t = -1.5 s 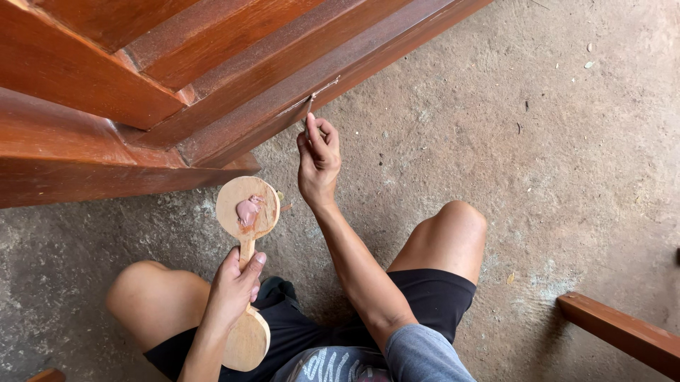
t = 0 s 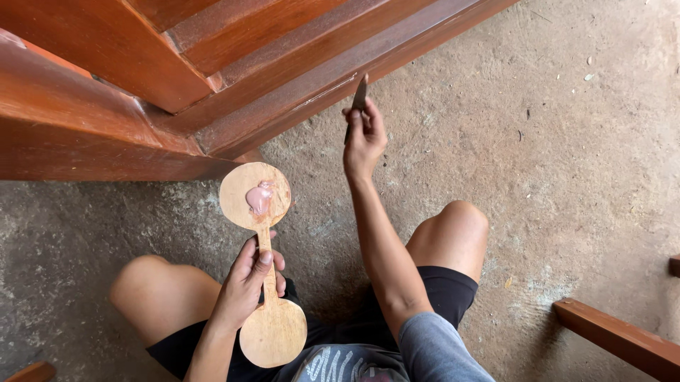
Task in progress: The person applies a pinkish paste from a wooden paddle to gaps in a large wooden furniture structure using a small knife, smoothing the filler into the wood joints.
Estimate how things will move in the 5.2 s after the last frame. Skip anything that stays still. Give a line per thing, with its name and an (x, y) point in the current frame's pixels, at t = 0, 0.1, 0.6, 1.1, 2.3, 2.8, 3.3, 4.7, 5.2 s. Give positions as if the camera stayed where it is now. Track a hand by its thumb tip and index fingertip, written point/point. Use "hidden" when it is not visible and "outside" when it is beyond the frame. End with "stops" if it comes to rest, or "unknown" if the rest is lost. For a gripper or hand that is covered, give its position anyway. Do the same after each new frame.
double-ended wooden paddle: (267, 262) (267, 262) (267, 260) (269, 260) (266, 263) (267, 262) (261, 264) (243, 270) (242, 271)
small knife: (356, 108) (357, 102) (334, 112) (311, 129) (353, 108) (353, 100) (311, 127) (284, 140) (287, 158)
left hand: (267, 250)/(276, 233) (268, 250)/(277, 234) (267, 248)/(275, 231) (269, 247)/(278, 231) (267, 250)/(275, 235) (268, 250)/(275, 235) (261, 250)/(269, 236) (239, 258)/(250, 242) (240, 258)/(250, 242)
right hand: (351, 115)/(354, 98) (353, 109)/(358, 92) (336, 115)/(337, 100) (316, 131)/(316, 117) (341, 114)/(342, 99) (349, 106)/(352, 90) (308, 132)/(308, 118) (277, 152)/(279, 131) (274, 166)/(282, 147)

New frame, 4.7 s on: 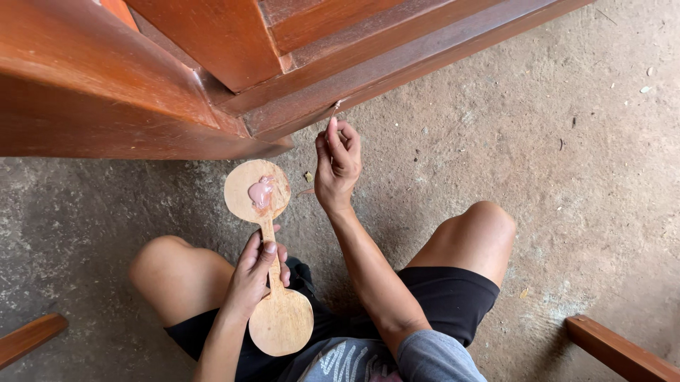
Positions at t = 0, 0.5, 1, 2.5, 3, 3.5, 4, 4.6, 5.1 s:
small knife: (330, 128) (329, 146) (319, 132) (295, 140) (342, 121) (300, 141) (338, 133) (289, 141) (322, 128)
left hand: (270, 242)/(279, 227) (272, 242)/(280, 227) (272, 244)/(280, 228) (263, 255)/(277, 241) stops
right hand: (320, 139)/(327, 118) (315, 154)/(326, 135) (314, 138)/(322, 120) (286, 146)/(286, 132) (334, 137)/(343, 118) (298, 150)/(298, 131) (327, 140)/(327, 123) (295, 148)/(291, 132) (326, 135)/(325, 123)

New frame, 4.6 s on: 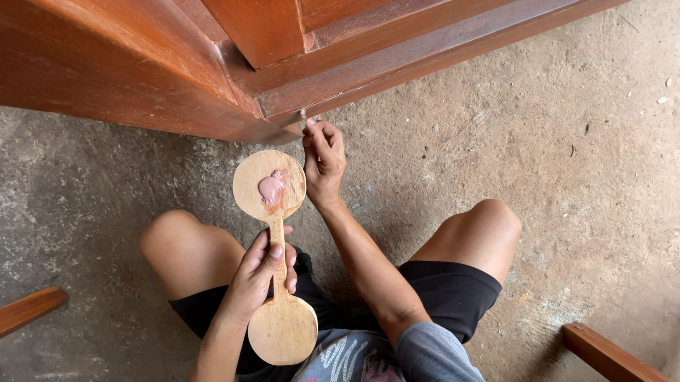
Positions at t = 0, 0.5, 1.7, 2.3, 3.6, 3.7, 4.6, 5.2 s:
double-ended wooden paddle: (277, 253) (277, 251) (278, 255) (277, 255) (298, 254) (303, 249) (301, 239) (307, 245)
small knife: (306, 131) (339, 120) (325, 125) (322, 127) (419, 90) (388, 98) (317, 155) (307, 140)
left hand: (277, 245)/(292, 231) (277, 244)/(291, 230) (278, 246)/(293, 232) (277, 246)/(291, 233) (301, 241)/(311, 228) (306, 237)/(315, 223) (303, 226)/(312, 216) (309, 230)/(319, 224)
right hand: (311, 139)/(309, 121) (343, 127)/(343, 115) (326, 127)/(323, 118) (325, 127)/(321, 118) (420, 92)/(424, 80) (389, 106)/(390, 95) (313, 162)/(293, 170) (319, 148)/(308, 135)

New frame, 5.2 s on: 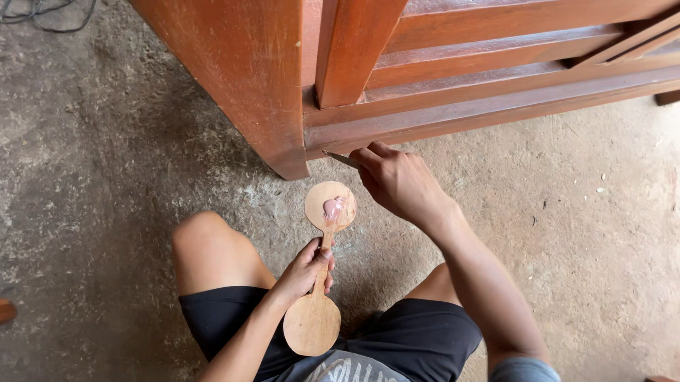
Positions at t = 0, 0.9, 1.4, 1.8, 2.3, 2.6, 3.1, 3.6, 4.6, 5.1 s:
double-ended wooden paddle: (323, 263) (336, 256) (348, 258) (346, 255) (346, 251) (348, 255) stops
small knife: (358, 166) (422, 226) (446, 197) (364, 146) (374, 167) (359, 146) (356, 151) (376, 150) (346, 146) (354, 149)
left hand: (329, 249)/(336, 246) (343, 236)/(355, 241) (357, 243)/(365, 246) (358, 237)/(364, 242) (357, 237)/(362, 243) (360, 240)/(366, 246) stops
right hand: (367, 174)/(359, 162) (419, 234)/(406, 222) (439, 204)/(440, 192) (356, 141)/(345, 127) (358, 154)/(346, 146) (357, 142)/(333, 127) (352, 148)/(334, 139) (380, 152)/(359, 143) (355, 146)/(343, 141) (362, 150)/(338, 132)

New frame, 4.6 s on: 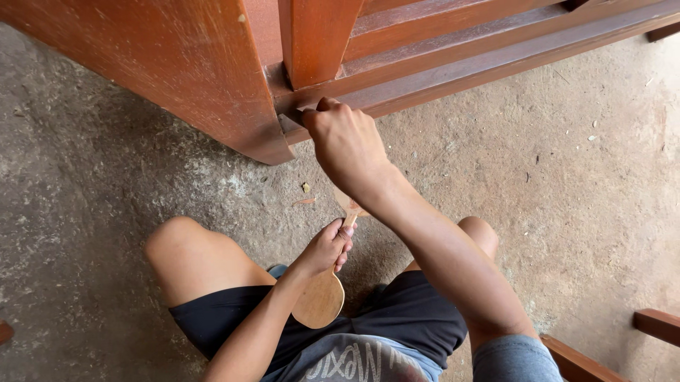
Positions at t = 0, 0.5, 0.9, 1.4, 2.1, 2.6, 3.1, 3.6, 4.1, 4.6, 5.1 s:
small knife: (317, 126) (325, 129) (302, 134) (338, 154) (297, 137) (302, 143) (327, 148) (300, 132) (316, 174) (298, 140) (316, 175)
left hand: (350, 225)/(357, 230) (350, 225)/(356, 230) (353, 225)/(355, 235) (352, 229)/(358, 233) (355, 234)/(354, 247) (353, 240)/(351, 249) (349, 223)/(348, 231) stops
right hand: (326, 125)/(312, 120) (334, 128)/(304, 111) (309, 132)/(303, 136) (342, 162)/(312, 129) (309, 141)/(304, 121) (311, 151)/(304, 123) (334, 160)/(325, 137) (309, 146)/(302, 125) (332, 173)/(303, 149) (311, 152)/(302, 124) (327, 187)/(311, 159)

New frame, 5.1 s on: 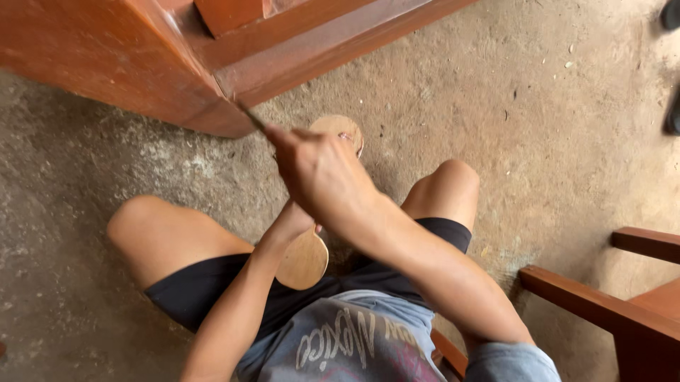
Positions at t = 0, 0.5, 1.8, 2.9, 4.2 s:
double-ended wooden paddle: (318, 202) (325, 197) (300, 194) (357, 162) (361, 173)
small knife: (273, 137) (242, 100) (396, 103) (478, 110) (441, 110)
left hand: (331, 191)/(332, 201) (336, 198)/(335, 197) (307, 181)/(316, 178) (371, 147)/(371, 147) (373, 158)/(365, 153)
right hand: (289, 149)/(265, 119) (258, 114)/(244, 88) (400, 112)/(398, 98) (472, 118)/(469, 105) (448, 115)/(440, 102)

